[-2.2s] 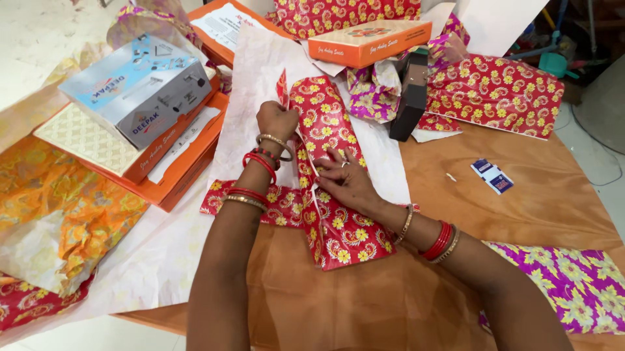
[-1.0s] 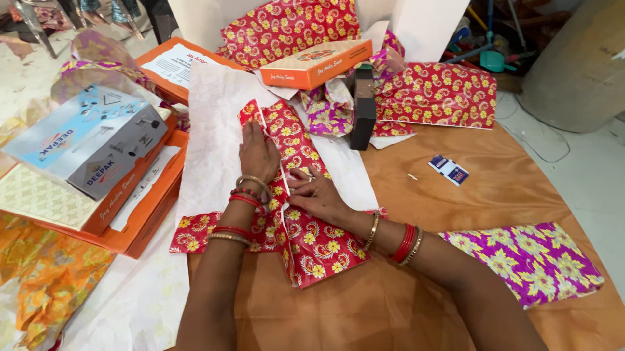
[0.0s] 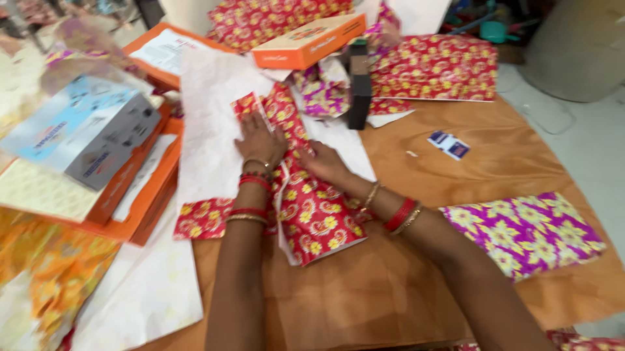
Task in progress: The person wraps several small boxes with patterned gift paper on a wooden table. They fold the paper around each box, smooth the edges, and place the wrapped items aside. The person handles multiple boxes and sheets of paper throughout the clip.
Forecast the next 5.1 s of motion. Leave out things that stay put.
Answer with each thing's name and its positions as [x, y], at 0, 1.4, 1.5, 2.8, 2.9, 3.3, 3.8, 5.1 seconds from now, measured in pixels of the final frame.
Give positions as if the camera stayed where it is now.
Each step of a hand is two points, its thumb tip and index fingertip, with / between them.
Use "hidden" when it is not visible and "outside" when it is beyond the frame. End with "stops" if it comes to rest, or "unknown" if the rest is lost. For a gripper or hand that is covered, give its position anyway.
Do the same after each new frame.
box wrapped in red floral paper: [298, 175] [268, 140] [266, 144] [288, 175] [286, 171] [297, 173] [304, 183] [290, 93]
left hand: [280, 129]/[253, 113] [232, 109]/[233, 98] [234, 108]/[234, 95] [252, 116]/[230, 83] [253, 120]/[230, 79] [255, 128]/[257, 110] [275, 143]/[268, 144] [183, 139]/[202, 127]
right hand: [297, 149]/[303, 153] [284, 181]/[298, 133] [284, 183]/[298, 131] [279, 111]/[273, 81] [283, 109]/[279, 86] [302, 136]/[294, 124] [282, 126]/[265, 53] [351, 93]/[350, 92]

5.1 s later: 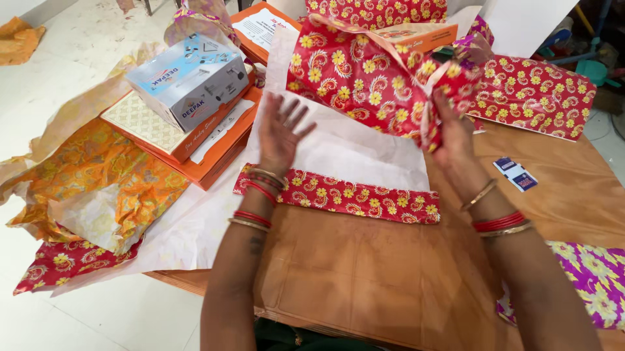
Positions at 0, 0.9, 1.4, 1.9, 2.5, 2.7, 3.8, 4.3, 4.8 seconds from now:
box wrapped in red floral paper: [376, 83] [341, 126] [339, 131] [341, 133] [337, 137] [335, 136] [327, 135] [328, 132] [325, 131]
left hand: [272, 102]/[286, 97] [302, 110]/[297, 109] [299, 109]/[300, 106] [298, 104]/[277, 96] [307, 125]/[307, 120] [298, 128]/[303, 125] [284, 144]/[276, 145] [290, 109]/[287, 113] [295, 103]/[287, 104]
right hand: [438, 95]/[435, 95] [375, 143]/[357, 118] [367, 146]/[353, 125] [367, 154]/[350, 133] [368, 157]/[354, 117] [366, 158]/[350, 122] [361, 154]/[337, 127] stops

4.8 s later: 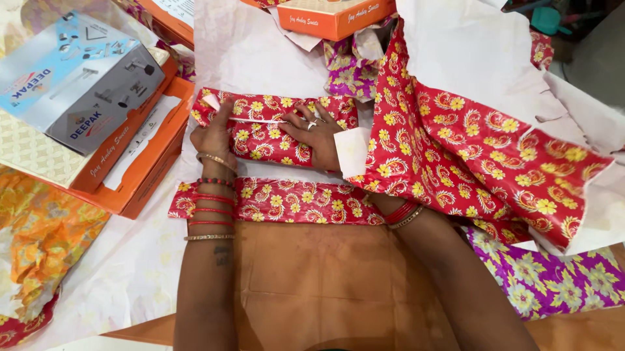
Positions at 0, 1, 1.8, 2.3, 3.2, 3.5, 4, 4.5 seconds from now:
box wrapped in red floral paper: [271, 130] [267, 129] [280, 124] [262, 130] [271, 133] [288, 146] [282, 143] [285, 138]
large torn red floral sheet with white back: [478, 122] [511, 119] [324, 15] [310, 38] stops
left hand: [229, 103]/[222, 104] [447, 201]/[536, 160] [324, 11]/outside [457, 131]/[490, 106] [474, 182]/[487, 175] [430, 182]/[432, 176] [293, 181]/[292, 166] [240, 134]/[226, 102]
right hand: [314, 146]/[282, 123] [302, 149]/[279, 124] [308, 147]/[282, 122] [296, 138]/[279, 116] [306, 145]/[287, 119] [321, 147]/[295, 127] [320, 153]/[291, 131] [325, 156]/[290, 134]

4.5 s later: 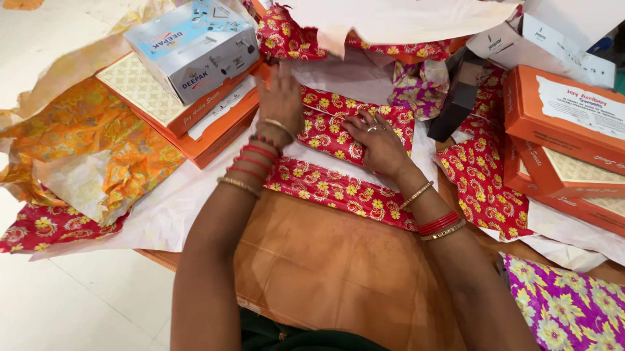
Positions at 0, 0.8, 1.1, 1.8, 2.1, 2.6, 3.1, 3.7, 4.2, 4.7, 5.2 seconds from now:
box wrapped in red floral paper: [337, 125] [342, 121] [339, 122] [331, 115] [337, 113] [339, 117] [343, 121] [340, 123] [350, 129] [353, 134] [357, 140]
left hand: [299, 111]/[294, 80] [329, 130]/[319, 96] [326, 127]/[313, 92] [306, 111]/[301, 125] [304, 80]/[300, 105] [300, 99]/[295, 100] [313, 88]/[304, 107] [304, 90]/[301, 95] [305, 100]/[308, 86] [331, 130]/[319, 95] [326, 164]/[322, 105]
right hand: [368, 151]/[342, 123] [365, 134]/[386, 104] [341, 163]/[367, 118] [349, 147]/[363, 116] [345, 146]/[360, 116] [340, 150]/[363, 112] [341, 153]/[360, 117] [344, 160]/[356, 120] [340, 164]/[355, 123] [376, 147]/[385, 111] [401, 144]/[404, 144]

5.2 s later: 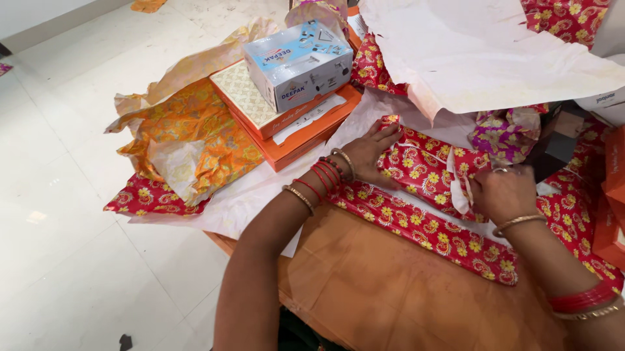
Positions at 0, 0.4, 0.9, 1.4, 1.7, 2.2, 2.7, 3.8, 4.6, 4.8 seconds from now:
box wrapped in red floral paper: [430, 171] [439, 167] [451, 156] [442, 151] [491, 169] outside outside outside stops
left hand: [393, 189]/[398, 133] [391, 179]/[393, 129] [395, 175]/[397, 128] [394, 172]/[399, 126] [414, 177]/[414, 138] outside/[592, 265] outside [501, 201]/[494, 192] [475, 178]/[476, 181] [477, 179]/[477, 181]
right hand: [475, 183]/[478, 184] [469, 230]/[478, 190] [471, 185]/[495, 154] [439, 195]/[465, 151] [495, 201]/[508, 161] outside outside outside [521, 258]/[517, 226] [523, 267]/[523, 233]

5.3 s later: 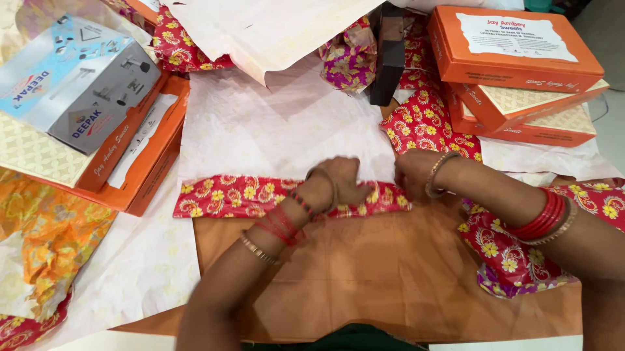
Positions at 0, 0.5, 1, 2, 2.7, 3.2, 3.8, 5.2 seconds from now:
red floral wrapping sheet with white back: [288, 137] [295, 165] [307, 191] [307, 208] [307, 208] [309, 210] [324, 180] [312, 165]
black and green taped box: [388, 59] [388, 59] [392, 53] [395, 105] [298, 172] [299, 172] hidden hidden
left hand: [366, 191]/[349, 177] [365, 285]/[372, 261] [384, 196]/[375, 150] [316, 115]/[325, 132] [271, 168]/[261, 169] [367, 335]/[364, 322] [361, 107]/[361, 107] [321, 202]/[317, 183]
right hand: [412, 193]/[401, 187] [386, 134]/[394, 107] [386, 97]/[415, 65] [454, 64]/[452, 70] [348, 150]/[339, 129] [361, 168]/[355, 148] [413, 121]/[406, 113] [348, 204]/[332, 162]

